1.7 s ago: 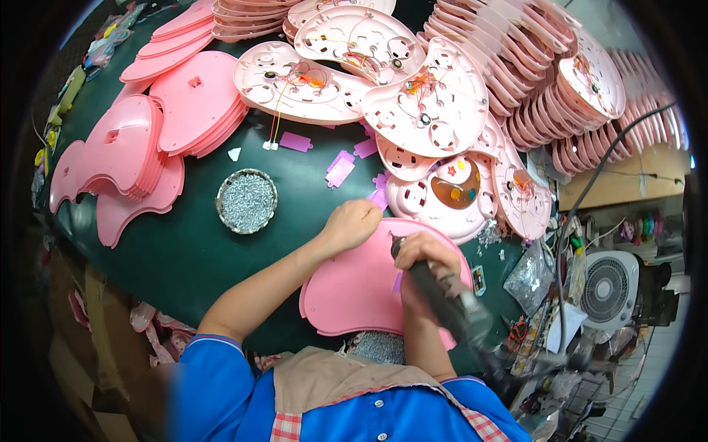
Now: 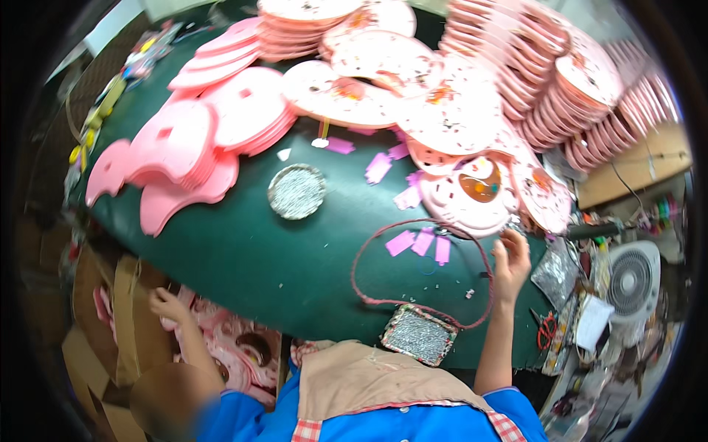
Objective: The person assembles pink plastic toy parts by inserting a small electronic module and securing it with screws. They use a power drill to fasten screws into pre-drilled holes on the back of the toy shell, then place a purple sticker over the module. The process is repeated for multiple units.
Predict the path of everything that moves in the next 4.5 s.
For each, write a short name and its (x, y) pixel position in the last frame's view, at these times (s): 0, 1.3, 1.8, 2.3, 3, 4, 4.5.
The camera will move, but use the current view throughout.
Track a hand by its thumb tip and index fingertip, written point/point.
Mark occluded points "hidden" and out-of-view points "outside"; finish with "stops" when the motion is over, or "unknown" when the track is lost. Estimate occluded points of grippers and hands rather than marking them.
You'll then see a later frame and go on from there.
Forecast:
pale pink toy shell with wiring: (456, 108) (445, 271) (435, 256) (426, 266) (462, 266) stops
pink toy back panel: (171, 138) (171, 135) (197, 167) (199, 164) (402, 212) (413, 217) (433, 210)
stack of pink back panels: (179, 148) (176, 144) (198, 177) (202, 176) (212, 179) stops
left hand: (162, 290)/(156, 292) (164, 153)/(170, 155) (196, 206)/(188, 202) (200, 189)/(176, 161) (344, 242)/(354, 217) (365, 235)/(370, 214) (392, 265)/(391, 223)
right hand: (497, 244)/(504, 232) (500, 296)/(499, 282) (499, 257)/(500, 241) (488, 266)/(495, 251) (413, 260)/(407, 257) (385, 280)/(400, 245) (446, 227)/(440, 219)

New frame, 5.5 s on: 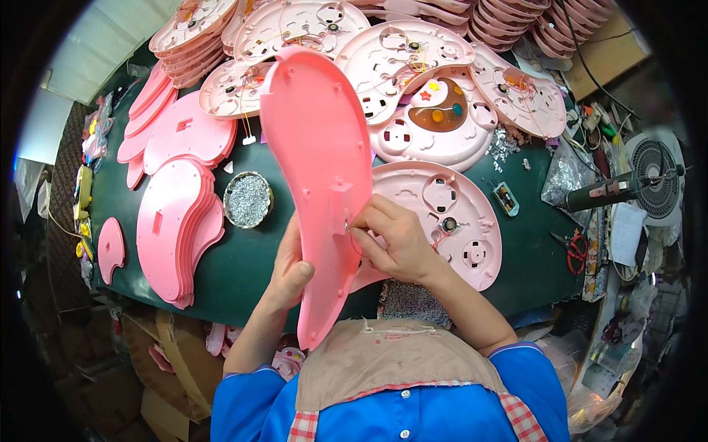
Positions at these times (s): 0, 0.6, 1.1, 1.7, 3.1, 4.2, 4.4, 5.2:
pink toy back panel: (323, 188) (311, 204) (379, 231) (352, 216) (341, 212) (351, 212) (347, 218) (379, 172)
small teal battery pack: (506, 199) (506, 199) (506, 199) (506, 199) (506, 199) (506, 199) (506, 199) (426, 162)
left hand: (309, 264)/(327, 200) (268, 215)/(314, 197) (319, 231)/(317, 205) (316, 221)/(334, 217) (311, 235)/(329, 222) (395, 271)/(398, 252) (398, 272)/(402, 255) (363, 265)/(396, 278)
right hand: (357, 229)/(362, 228) (339, 267)/(334, 222) (498, 165)/(505, 158) (520, 166)/(531, 157) (506, 151)/(511, 154) (412, 223)/(417, 215) (423, 237)/(417, 223) (424, 176)/(418, 162)

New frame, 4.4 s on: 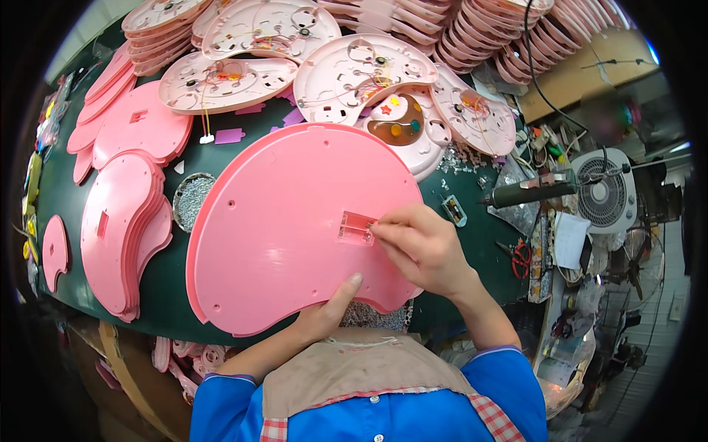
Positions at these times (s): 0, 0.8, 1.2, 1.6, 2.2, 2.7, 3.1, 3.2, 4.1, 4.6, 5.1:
dark electric screwdriver: (531, 189) (531, 189) (531, 189) (531, 189) (531, 189) (531, 189) (531, 189) (531, 189) (531, 189) (531, 189) (545, 211)
pale pink toy shell with wiring: (407, 234) (407, 234) (331, 260) (347, 257) hidden hidden hidden hidden hidden hidden hidden
pink toy back panel: (308, 224) (340, 179) (340, 179) (340, 179) (350, 221) (350, 234) (343, 226) stops
small teal battery pack: (455, 211) (383, 172) (354, 169) (460, 195) (452, 252) stops
purple battery cover: hidden hidden hidden hidden (281, 143) (281, 143) (264, 139) (266, 136) (353, 230) (355, 223) (355, 223)
left hand: (357, 279)/(358, 262) (321, 273)/(353, 285) (316, 265)/(321, 272) (285, 274)/(296, 263) (278, 224)/(248, 187) (316, 178)/(300, 174) (264, 146)/(251, 141) (261, 138)/(250, 140) (341, 284)/(335, 227) (353, 317)/(352, 308) (375, 321)/(373, 315)
right hand: (384, 244)/(378, 230) (381, 185)/(376, 172) (351, 186)/(345, 172) (451, 196)/(456, 188) (406, 242)/(430, 229) (393, 180)/(399, 194) (424, 188)/(430, 184) (413, 196)/(422, 185) (359, 234)/(352, 219) (364, 262)/(380, 215) (503, 227)/(529, 203)

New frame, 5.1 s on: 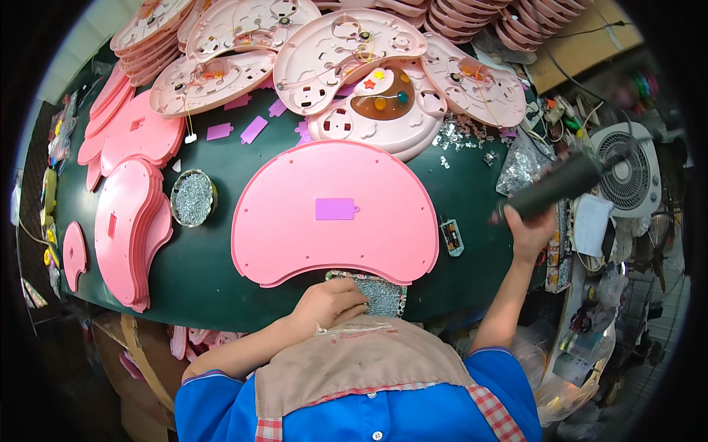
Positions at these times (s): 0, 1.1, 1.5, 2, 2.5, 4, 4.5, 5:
dark electric screwdriver: (551, 188) (392, 310) (401, 269) (354, 180) (319, 211) (128, 229) (138, 207) (115, 286)
left hand: (364, 310)/(362, 304) (347, 295)/(348, 290) (363, 317)/(364, 321) (347, 231)/(342, 229) (336, 230)/(327, 226) (272, 230)/(260, 231) (252, 240)/(253, 237) (261, 249)/(254, 244)
right hand: (507, 207)/(537, 179) (392, 316)/(436, 257) (386, 228)/(442, 198) (367, 201)/(398, 171) (354, 218)/(402, 161) (235, 228)/(236, 173) (234, 199)/(230, 165) (228, 259)/(225, 213)

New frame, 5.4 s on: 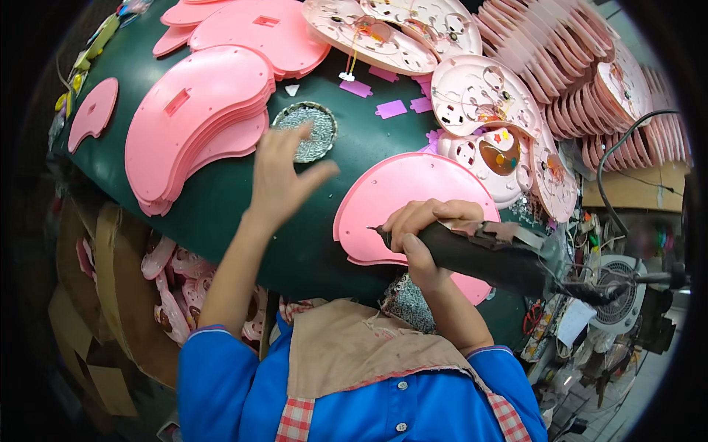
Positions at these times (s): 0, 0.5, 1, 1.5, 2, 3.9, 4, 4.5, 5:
dark electric screwdriver: (476, 254) (435, 250) (531, 287) (518, 301) (518, 284) (496, 287) (498, 281) (543, 324) (542, 333)
left hand: (330, 166)/(313, 132) (309, 125)/(305, 124) (398, 249)/(399, 242) (404, 267)/(405, 261) (404, 267)/(406, 260) (402, 275)/(403, 268) (403, 274)/(404, 268) (421, 289)/(429, 279) (429, 297)/(442, 285)
right hand: (395, 234)/(437, 201) (355, 245)/(366, 230) (470, 272)/(518, 244) (451, 280)/(495, 258) (462, 268)/(496, 247) (435, 257)/(457, 253) (440, 257)/(465, 247) (494, 313)/(528, 291) (501, 319)/(532, 301)

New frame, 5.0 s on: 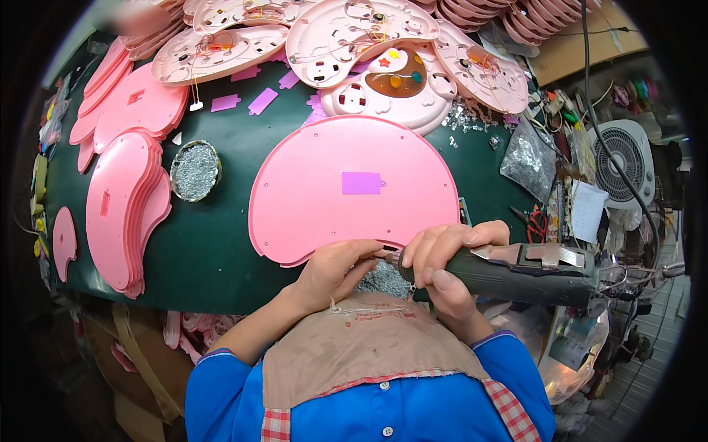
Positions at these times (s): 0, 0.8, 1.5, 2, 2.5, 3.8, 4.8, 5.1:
dark electric screwdriver: (503, 273) (501, 264) (503, 253) (477, 256) (503, 186) (557, 217) (549, 258) (542, 285)
left hand: (374, 265)/(379, 248) (378, 250)/(381, 228) (378, 246)/(378, 228) (368, 248)/(365, 231) (190, 171)/(184, 173) (433, 187)/(443, 181) (418, 244)/(417, 238) (424, 260)/(422, 252)
right hand: (429, 274)/(470, 234) (423, 249)/(459, 222) (426, 247)/(470, 213) (411, 249)/(457, 201) (437, 159)/(480, 129) (508, 184)/(544, 169) (502, 247)/(537, 223) (495, 270)/(532, 249)

